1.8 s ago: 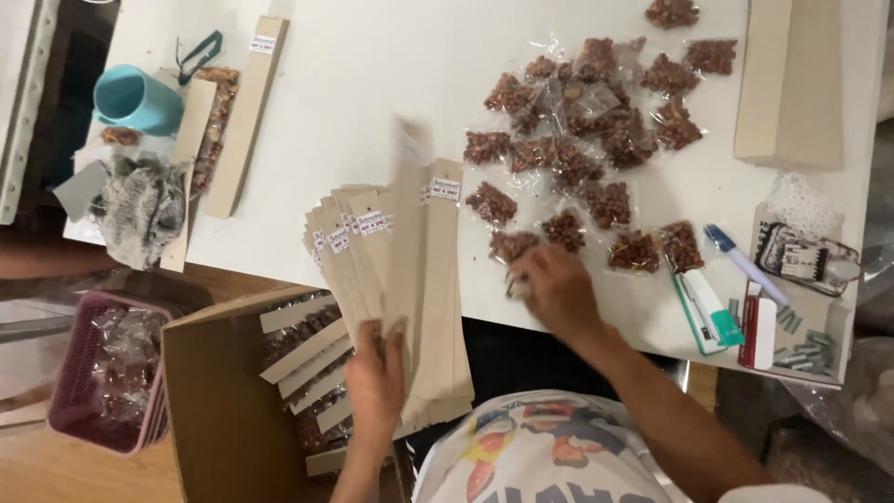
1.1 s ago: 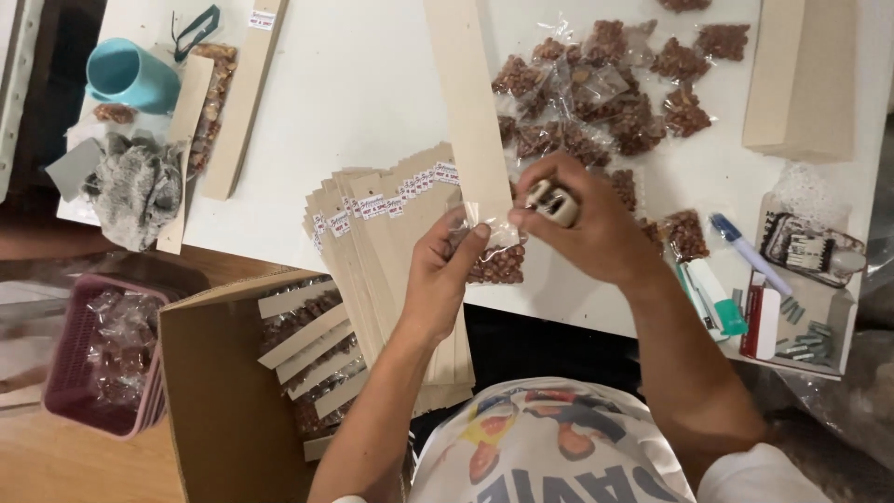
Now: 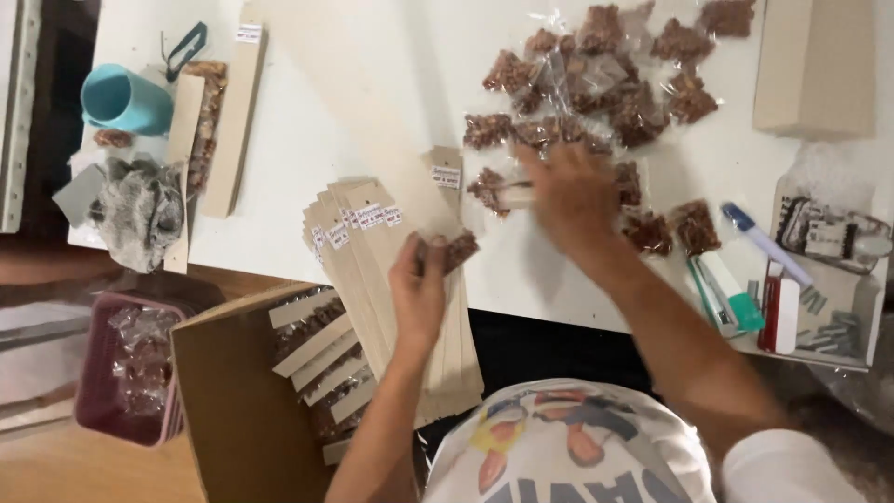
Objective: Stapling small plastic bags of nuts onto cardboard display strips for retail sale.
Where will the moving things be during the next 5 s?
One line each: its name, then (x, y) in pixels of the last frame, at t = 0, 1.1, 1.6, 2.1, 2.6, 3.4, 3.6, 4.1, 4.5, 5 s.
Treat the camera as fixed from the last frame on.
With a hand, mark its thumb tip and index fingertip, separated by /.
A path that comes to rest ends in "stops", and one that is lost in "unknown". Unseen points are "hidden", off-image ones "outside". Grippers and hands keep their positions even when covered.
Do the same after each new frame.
beige stapler: (517, 196) (462, 163) (541, 111) (511, 130) (481, 147) (576, 151) (504, 178) (486, 171) (554, 143) (481, 166)
labeled cardboard strip: (377, 126) (432, 109) (354, 118) (356, 105) (402, 95) (414, 111) (442, 124) (466, 116) (409, 134) (443, 119)
small bag of nuts: (455, 251) (471, 244) (449, 249) (442, 238) (466, 248) (477, 264) (480, 267) (495, 264) (482, 272) (488, 278)
small bag of nuts: (489, 190) (489, 190) (489, 190) (489, 190) (494, 189) (502, 188) (473, 231) (490, 243) (464, 228) (480, 243)
small bag of nuts: (486, 131) (486, 131) (490, 135) (493, 120) (462, 224) (470, 238) hidden hidden hidden hidden
small bag of nuts: (568, 145) (568, 145) (568, 145) (568, 145) (568, 145) (568, 145) (568, 145) (568, 145) (516, 175) (465, 221)
left hand: (448, 232)/(454, 232) (467, 222)/(482, 249) (421, 231)/(432, 228) (409, 215)/(418, 202) (440, 198)/(459, 212) (444, 208)/(441, 202) (437, 200)/(454, 197) (473, 221)/(489, 228) (440, 199)/(432, 197) (440, 189)/(453, 190)
right hand: (523, 176)/(537, 173) (452, 129)/(447, 152) (506, 119)/(531, 108) (504, 150)/(502, 143) (444, 160)/(462, 162) (520, 178)/(531, 167) (491, 197)/(497, 183) (474, 110)/(458, 140) (550, 163)/(565, 142) (466, 176)/(476, 167)

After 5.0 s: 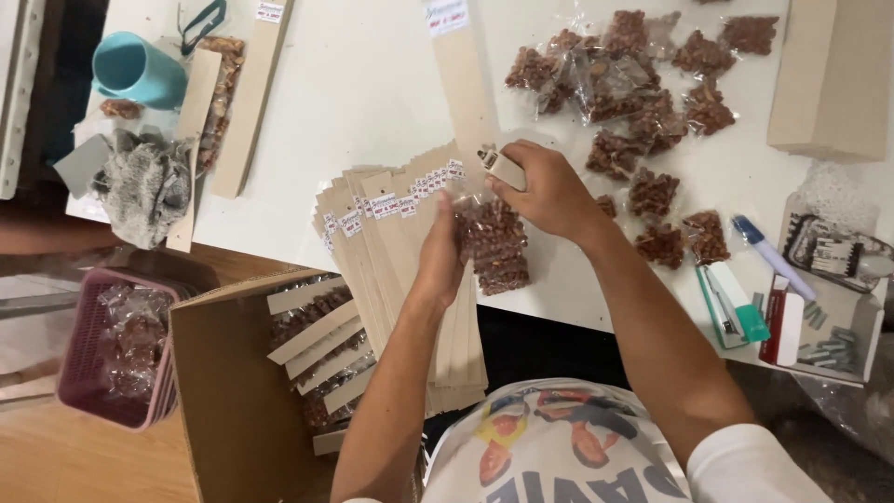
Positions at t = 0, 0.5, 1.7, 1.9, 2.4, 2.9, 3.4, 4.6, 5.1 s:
beige stapler: (503, 168) (514, 164) (511, 162) (523, 133) (506, 124) (520, 151) (517, 134) (529, 137) (561, 246)
labeled cardboard strip: (469, 119) (499, 130) (464, 131) (470, 132) (442, 146) (471, 143) (493, 147) (516, 158) (439, 175)
small bag of nuts: (503, 279) (512, 272) (514, 293) (513, 289) (528, 288) (529, 292) (542, 286) (553, 298) (546, 299)
small bag of nuts: (603, 208) (603, 208) (502, 221) (503, 220) (496, 223) hidden hidden hidden hidden
small bag of nuts: (492, 221) (508, 232) hidden hidden hidden hidden hidden hidden hidden
small bag of nuts: (531, 68) (531, 68) (531, 68) (531, 68) (533, 69) (495, 212) (516, 223) hidden hidden
left hand: (463, 188)/(472, 190) (503, 219)/(513, 228) (475, 195)/(487, 213) (468, 196)/(487, 215) (461, 203)/(478, 209) (445, 180)/(490, 183) (495, 202)/(506, 216) (515, 190)/(527, 208) (414, 176)/(405, 164)
right hand: (488, 177)/(497, 169) (525, 97)/(495, 132) (488, 184)/(507, 165) (499, 118)/(497, 130) (529, 117)/(520, 89) (499, 164)/(510, 139) (515, 86)/(495, 123) (544, 69)/(503, 108) (546, 222)/(529, 242)

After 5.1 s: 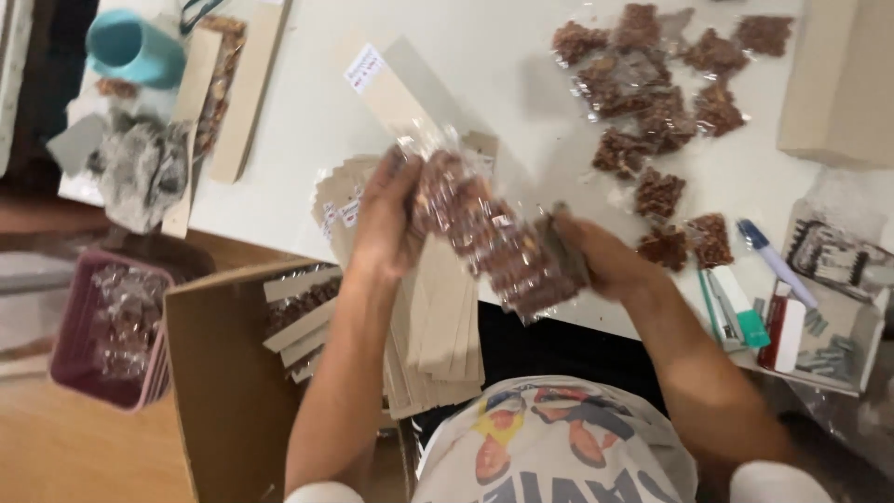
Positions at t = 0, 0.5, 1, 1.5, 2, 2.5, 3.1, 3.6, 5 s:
beige stapler: (562, 245) (564, 249) (537, 196) (650, 60) (536, 112) (543, 108) (491, 199) (578, 73) (652, 163)
labeled cardboard strip: (440, 168) (430, 178) (457, 160) (482, 154) (502, 153) (541, 161) (516, 172) (514, 189) (353, 381)
small bag of nuts: (545, 298) (534, 308) (528, 308) (530, 309) (534, 315) (540, 312) (537, 325) (531, 327) hidden
small bag of nuts: (659, 193) (659, 193) (659, 193) (659, 193) (659, 193) (659, 193) (659, 193) (659, 193) (609, 146)
small bag of nuts: (664, 249) (664, 249) (664, 249) (664, 249) (664, 249) (664, 249) (664, 249) (664, 249) (599, 200)
left hand: (415, 167)/(405, 154) (407, 168)/(409, 166) (438, 169)/(431, 155) (463, 163)/(455, 152) (474, 152)/(487, 180) (512, 177)/(520, 162) (463, 119)/(494, 124) (484, 153)/(504, 170) (346, 357)/(350, 358)
right hand: (547, 219)/(530, 238) (542, 278)/(538, 254) (507, 214)/(527, 198) (623, 71)/(632, 53) (510, 127)/(526, 135) (558, 51)/(528, 99) (495, 161)/(499, 163) (542, 75)/(532, 92) (626, 170)/(635, 154)

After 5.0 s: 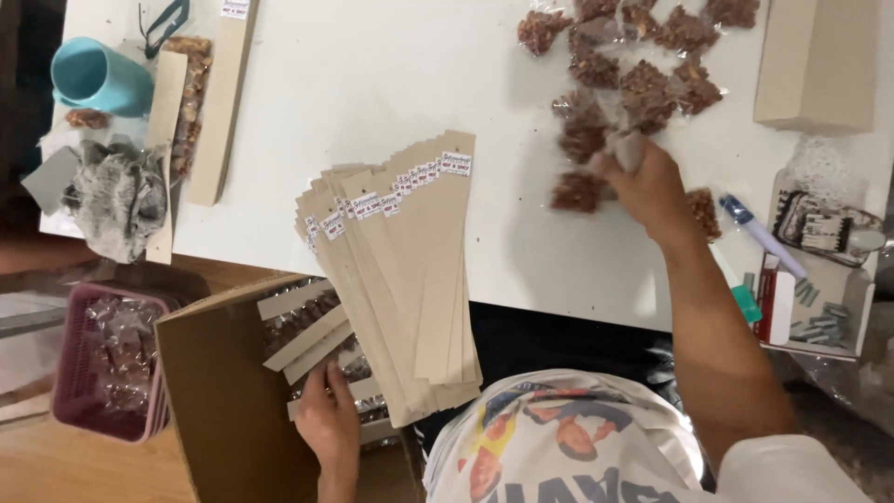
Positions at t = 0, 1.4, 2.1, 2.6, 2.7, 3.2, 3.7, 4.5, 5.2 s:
beige stapler: (627, 149) (552, 200) (524, 178) (543, 118) (514, 132) (591, 122) (517, 155) (549, 138) (538, 112)
labeled cardboard strip: (349, 395) (326, 402) stops
labeled cardboard strip: (444, 258) (377, 88) (453, 89) (451, 85) (454, 80) (436, 83) (457, 79) (429, 94) (463, 83)
small bag of nuts: (583, 137) (573, 107) (573, 107) (573, 107) (573, 107) (573, 107) (573, 107) (575, 109) (505, 203)
small bag of nuts: (577, 191) (575, 156) (575, 156) (575, 156) (575, 156) (568, 161) (489, 212) (489, 221) hidden
small bag of nuts: hidden (531, 186) (487, 234) (487, 219) (490, 212) (478, 218) (491, 230) (493, 238) (506, 223)
left hand: (341, 372)/(345, 372) (433, 206)/(439, 198) (480, 202)/(490, 191) (476, 191)/(477, 175) (475, 196)/(463, 184) (472, 192)/(476, 180) (472, 168)/(489, 179) (463, 199)/(458, 190) (480, 180)/(493, 192)
right hand: (602, 159)/(610, 142) (528, 222)/(551, 186) (502, 199)/(508, 171) (512, 115)/(495, 125) (518, 89)/(481, 101) (574, 139)/(603, 115) (494, 173)/(510, 157) (551, 152)/(560, 126) (513, 95)/(506, 123)

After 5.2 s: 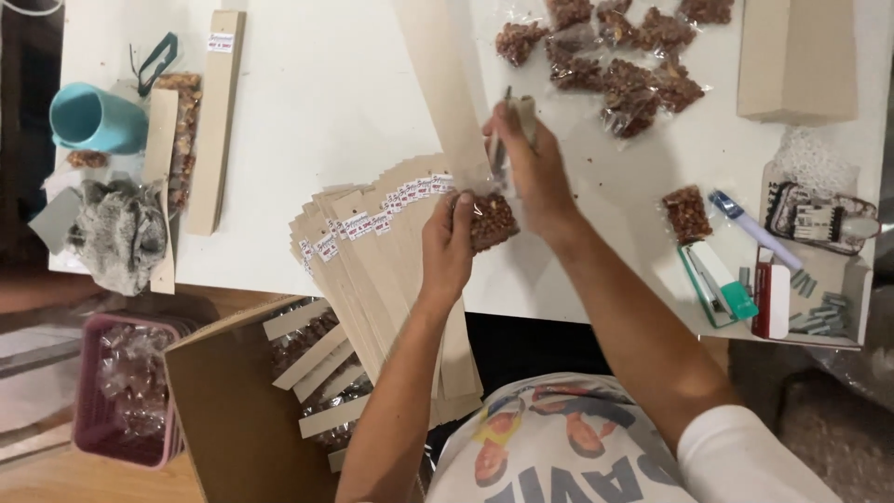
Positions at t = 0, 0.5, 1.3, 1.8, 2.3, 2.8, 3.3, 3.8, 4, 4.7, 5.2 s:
beige stapler: (517, 126) (580, 157) (539, 142) (617, 204) (537, 230) (514, 255) (532, 155) (657, 101) (622, 123) (644, 142) (542, 176)
labeled cardboard strip: (447, 98) (461, 115) (477, 112) (480, 126) (459, 126) (463, 124) (509, 119) (455, 132) (449, 150) (442, 151) (473, 139)
small bag of nuts: (490, 217) (499, 237) hidden hidden hidden hidden hidden hidden hidden hidden hidden
small bag of nuts: (686, 214) (686, 214) (686, 214) (588, 224) (498, 234) (489, 233) (524, 240) (495, 224) (489, 224) (483, 223) hidden
small bag of nuts: (494, 235) (505, 261) (509, 263) (532, 276) (513, 286) (505, 286) (526, 275) (506, 288) stops
small bag of nuts: (629, 112) (629, 112) (629, 112) (629, 112) (629, 112) (629, 112) (629, 112) (629, 112) (632, 109) (594, 146) (492, 237)
left hand: (466, 195)/(480, 205) (479, 211)/(474, 197) (484, 203)/(501, 214) (501, 223)/(516, 223) (473, 198)/(471, 195) (467, 203)/(483, 220) (498, 229)/(512, 213) (469, 201)/(477, 212) (471, 209)/(457, 192) (472, 215)/(455, 193) (465, 197)/(475, 191)
right hand: (490, 112)/(487, 137) (596, 151)/(597, 133) (512, 144)/(519, 161) (609, 210)/(631, 198) (539, 207)/(540, 211) (490, 244)/(500, 230) (549, 105)/(510, 154) (641, 110)/(662, 100) (610, 134)/(639, 110) (613, 148)/(634, 134) (518, 197)/(525, 186)

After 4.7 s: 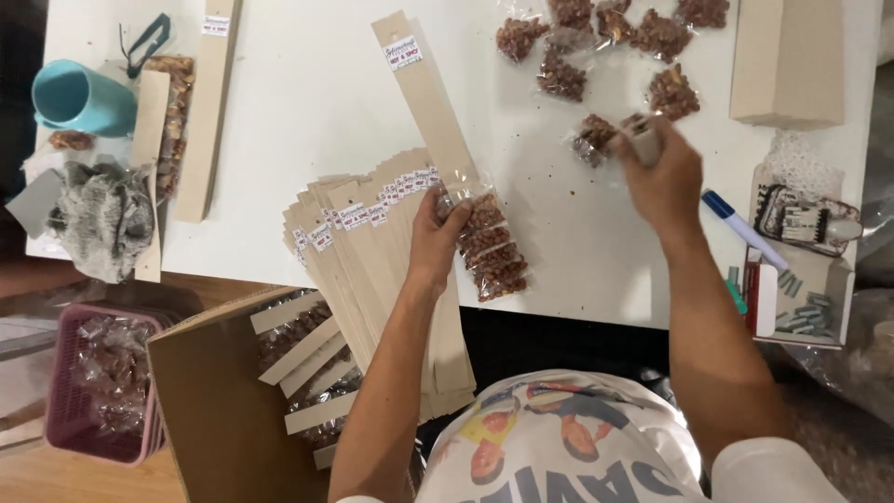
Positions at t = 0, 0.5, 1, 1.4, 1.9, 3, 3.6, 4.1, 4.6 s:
beige stapler: (641, 140) (541, 169) (523, 126) (571, 53) (515, 131) (628, 101) outside (552, 8) (616, 170)
labeled cardboard strip: (441, 142) (473, 130) (472, 125) (464, 118) (456, 125) (450, 140) (433, 158) stops
small bag of nuts: (672, 92) (672, 92) (672, 92) (672, 92) (672, 92) (682, 82) (582, 101) (582, 101) (578, 153)
small bag of nuts: (595, 138) (493, 224) (505, 215) (503, 206) hidden hidden hidden hidden hidden
small bag of nuts: (562, 78) (562, 78) (562, 78) (564, 62) (471, 180) (476, 200) (463, 202) stops
left hand: (470, 207)/(452, 186) (465, 188)/(473, 183) (480, 193)/(486, 214) (475, 189)/(487, 194) (432, 165)/(454, 166) (456, 180)/(470, 180) (440, 188)/(452, 193) (442, 191)/(450, 199) (446, 180)/(449, 199)
right hand: (611, 145)/(632, 131) (518, 188)/(524, 178) (510, 97)/(500, 125) (553, 38)/(566, 54) (493, 140)/(506, 146) (611, 105)/(645, 90) outside (533, 27)/outside (610, 179)/(604, 144)

